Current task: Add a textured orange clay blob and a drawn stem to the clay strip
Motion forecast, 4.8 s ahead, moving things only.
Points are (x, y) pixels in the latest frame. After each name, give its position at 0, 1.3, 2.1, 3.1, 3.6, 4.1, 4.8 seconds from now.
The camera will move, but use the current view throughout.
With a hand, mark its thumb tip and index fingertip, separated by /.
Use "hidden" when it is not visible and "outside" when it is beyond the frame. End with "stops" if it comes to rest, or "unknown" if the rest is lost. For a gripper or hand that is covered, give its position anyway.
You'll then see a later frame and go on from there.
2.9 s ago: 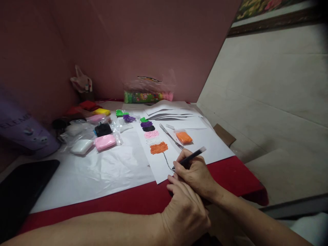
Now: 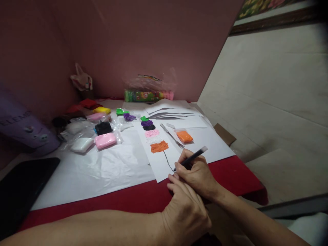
black pen: (191, 159) (191, 159) (191, 159) (201, 150) (182, 124) (183, 109) (193, 108)
left hand: (202, 199)/(190, 182) (203, 200)/(190, 183) (203, 202)/(191, 184) (206, 200)/(192, 181) (209, 197)/(187, 179) (222, 188)/(192, 185) (169, 123)/(169, 126)
right hand: (176, 163)/(182, 168) (178, 164)/(183, 168) (178, 164)/(184, 170) (187, 149)/(187, 155) (175, 126)/(189, 129) (178, 109)/(180, 118) (190, 108)/(187, 116)

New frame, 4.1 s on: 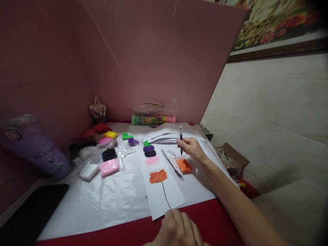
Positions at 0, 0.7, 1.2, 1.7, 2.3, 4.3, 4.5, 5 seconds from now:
black pen: (181, 140) (191, 140) (194, 143) (194, 144) (192, 147) (186, 152) stops
clear pen cap: (172, 152) (171, 151) (170, 151) (171, 153) (169, 155) hidden (198, 159) (198, 159)
left hand: (217, 238)/(188, 229) (170, 150)/(170, 153) (167, 151)/(168, 154) (172, 152)/(173, 155) (173, 152)/(169, 154) (137, 150)/(137, 152) (141, 154)/(140, 155) (148, 149)/(145, 150)
right hand: (177, 140)/(179, 148) (188, 140)/(186, 146) (189, 142)/(185, 144) (187, 143)/(185, 146) (187, 146)/(183, 148) (173, 156)/(172, 156) (168, 165)/(168, 169) (168, 163)/(168, 168)

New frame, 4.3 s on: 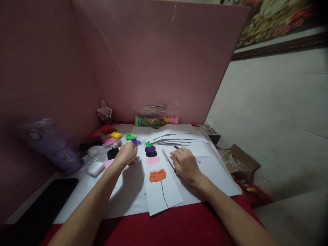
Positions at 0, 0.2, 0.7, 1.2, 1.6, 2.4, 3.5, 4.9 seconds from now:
paper strip with colored clay blobs: (156, 171) (156, 171) (158, 171) (154, 173) (161, 174) (153, 164) (146, 155) hidden
left hand: (139, 151)/(139, 152) (142, 154)/(141, 154) (148, 150)/(145, 151) (147, 144)/(144, 142) (153, 146)/(155, 143) (147, 140)/(150, 139) (144, 133)/(145, 134) unknown
right hand: (172, 157)/(171, 157) (167, 165)/(167, 169) (167, 163)/(167, 168) (175, 149)/(166, 151) (173, 152)/(173, 143) (178, 148)/(176, 145) (171, 163)/(170, 166) (171, 162)/(169, 165)

